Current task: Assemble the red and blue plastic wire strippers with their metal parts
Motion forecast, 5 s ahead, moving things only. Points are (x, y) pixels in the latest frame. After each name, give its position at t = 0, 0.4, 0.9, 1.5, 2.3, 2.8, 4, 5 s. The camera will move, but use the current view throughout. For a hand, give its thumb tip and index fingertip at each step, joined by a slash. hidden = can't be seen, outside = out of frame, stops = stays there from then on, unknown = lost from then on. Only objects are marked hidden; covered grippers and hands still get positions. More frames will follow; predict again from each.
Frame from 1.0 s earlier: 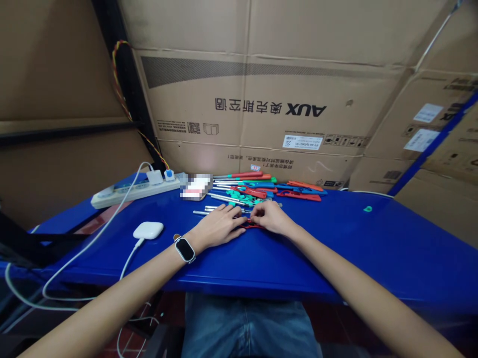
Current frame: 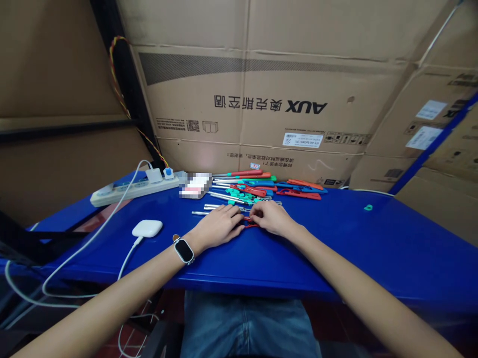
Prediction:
silver metal tube: (201, 213) (232, 217) (233, 218) (234, 219) (231, 217) stops
green plastic trigger: hidden hidden hidden hidden hidden (248, 190) (250, 201) (249, 213)
left hand: (244, 226)/(242, 221) (233, 220)/(237, 217) (229, 218)/(239, 217) (230, 218)/(236, 223) (232, 220)/(239, 214) (225, 203)/(227, 206) (247, 199)/(252, 197) (247, 210)/(249, 212)
right hand: (256, 217)/(252, 219) (257, 217)/(254, 218) (257, 217)/(255, 219) (257, 217)/(255, 219) (261, 196)/(259, 201) (250, 195)/(248, 196) (250, 197)/(248, 198) (254, 208)/(254, 210)

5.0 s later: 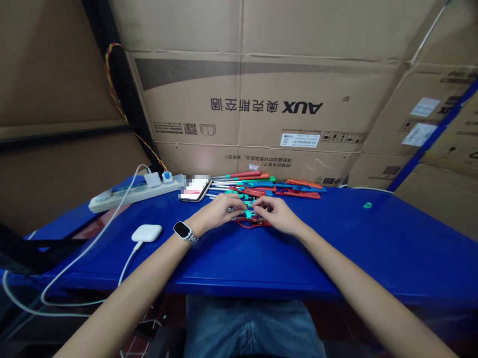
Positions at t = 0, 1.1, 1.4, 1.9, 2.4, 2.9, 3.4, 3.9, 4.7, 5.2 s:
silver metal tube: (233, 220) (201, 217) (199, 223) hidden hidden hidden hidden hidden hidden hidden
green plastic trigger: (248, 214) (250, 220) (252, 221) (253, 221) (256, 221) (256, 221) (255, 221) (256, 220) (257, 219) (259, 219)
left hand: (246, 211)/(248, 213) (245, 217)/(246, 220) (248, 219)/(249, 222) (246, 220)/(248, 218) (246, 226)/(246, 226) (246, 225)/(246, 226) stops
right hand: (253, 210)/(253, 211) (256, 219)/(256, 220) (257, 220)/(254, 220) (252, 222)/(253, 220) (255, 221)/(253, 221) (255, 221)/(255, 219) (254, 221)/(254, 219) (255, 221)/(253, 220) (259, 220)/(257, 220) (260, 221)/(257, 220)

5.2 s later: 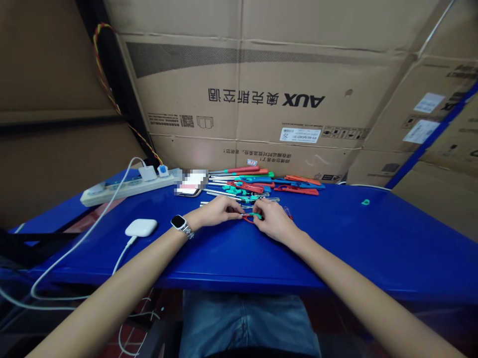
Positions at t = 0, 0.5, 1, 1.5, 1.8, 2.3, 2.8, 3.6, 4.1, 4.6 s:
left hand: (242, 218)/(243, 218) (241, 215)/(242, 217) (243, 211)/(240, 213) (243, 212)/(242, 214) (244, 212)/(245, 209) (247, 221)/(246, 224) (247, 221)/(246, 224) (244, 222)/(248, 219) (242, 217)/(249, 208) (237, 218)/(246, 215)

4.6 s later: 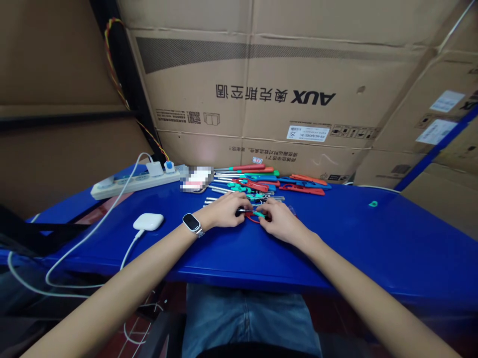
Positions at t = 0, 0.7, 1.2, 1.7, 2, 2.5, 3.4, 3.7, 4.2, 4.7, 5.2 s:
left hand: (242, 215)/(251, 212) (246, 214)/(251, 215) (243, 215)/(253, 216) (238, 216)/(244, 215) (242, 215)/(245, 217) (241, 215)/(245, 219) (238, 215)/(238, 219) (241, 215)/(240, 218) (241, 215)/(241, 218) (238, 215)/(241, 212) (239, 214)/(239, 217)
right hand: (260, 218)/(255, 213) (261, 218)/(257, 215) (261, 217)/(260, 216) (262, 217)/(261, 216) (261, 217)/(261, 216) (260, 217)/(257, 210) (249, 213)/(247, 216) (249, 212)/(246, 216) (248, 218)/(245, 218) stops

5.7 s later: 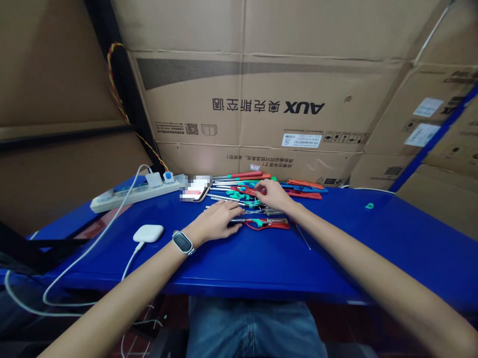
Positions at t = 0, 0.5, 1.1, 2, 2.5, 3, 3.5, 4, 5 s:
red plastic handle body: (267, 224) (271, 223) (259, 223) (259, 223) (259, 223) (255, 224) stops
silver metal tube: (236, 221) (209, 220) (227, 219) (227, 219) (227, 219) (227, 219) (214, 218) (200, 217) (203, 208)
green plastic trigger: (258, 223) (258, 221) (249, 221) (249, 221) (249, 221) (248, 221) (249, 221) (249, 222) (251, 206)
red plastic handle cover: (252, 192) (251, 191) (254, 190) (262, 201) (258, 217) stops
left hand: (240, 225)/(244, 217) (263, 230)/(256, 220) (245, 214)/(242, 210) (246, 197)/(247, 196) (241, 194)/(240, 201) (243, 199)/(238, 207) (252, 227)/(249, 216) (252, 232)/(248, 221) (252, 222)/(250, 219)
right hand: (256, 193)/(254, 192) (250, 193)/(251, 190) (257, 196)/(255, 189) (263, 207)/(260, 195) (259, 226)/(257, 218) (257, 229)/(256, 219) (260, 226)/(258, 221) (261, 228)/(258, 222) (256, 229)/(263, 226)

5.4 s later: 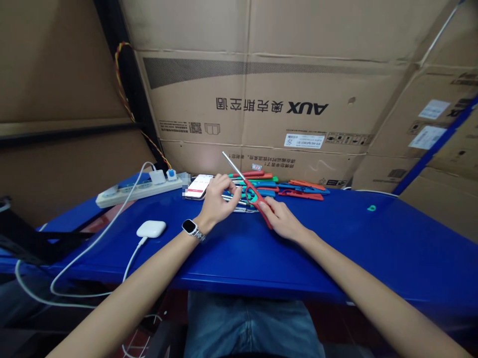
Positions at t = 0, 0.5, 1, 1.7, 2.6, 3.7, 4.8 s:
red plastic handle body: (261, 206) (236, 210) (225, 191) (234, 206) (233, 206) (247, 209) (254, 208)
silver metal tube: (233, 166) (225, 155) (249, 169) (260, 197) (256, 200) (280, 199) (307, 188)
green plastic trigger: (253, 198) (232, 198) hidden hidden hidden hidden hidden
red plastic handle cover: (262, 206) (237, 213) (226, 190) (235, 205) (234, 205) (248, 208) (256, 206)
small green plastic collar: hidden hidden (243, 192) (276, 193) (271, 197) (253, 209) (273, 199)
left hand: (244, 188)/(235, 196) (239, 176)/(244, 186) (237, 190)/(227, 199) (244, 205)/(242, 209) (243, 207)/(240, 211) (254, 215)/(261, 195) (252, 214)/(246, 217)
right hand: (259, 203)/(259, 212) (248, 209)/(246, 219) (243, 198)/(242, 195) (273, 192)/(273, 196) (270, 194)/(275, 198) (250, 204)/(260, 208) (276, 188)/(275, 202)

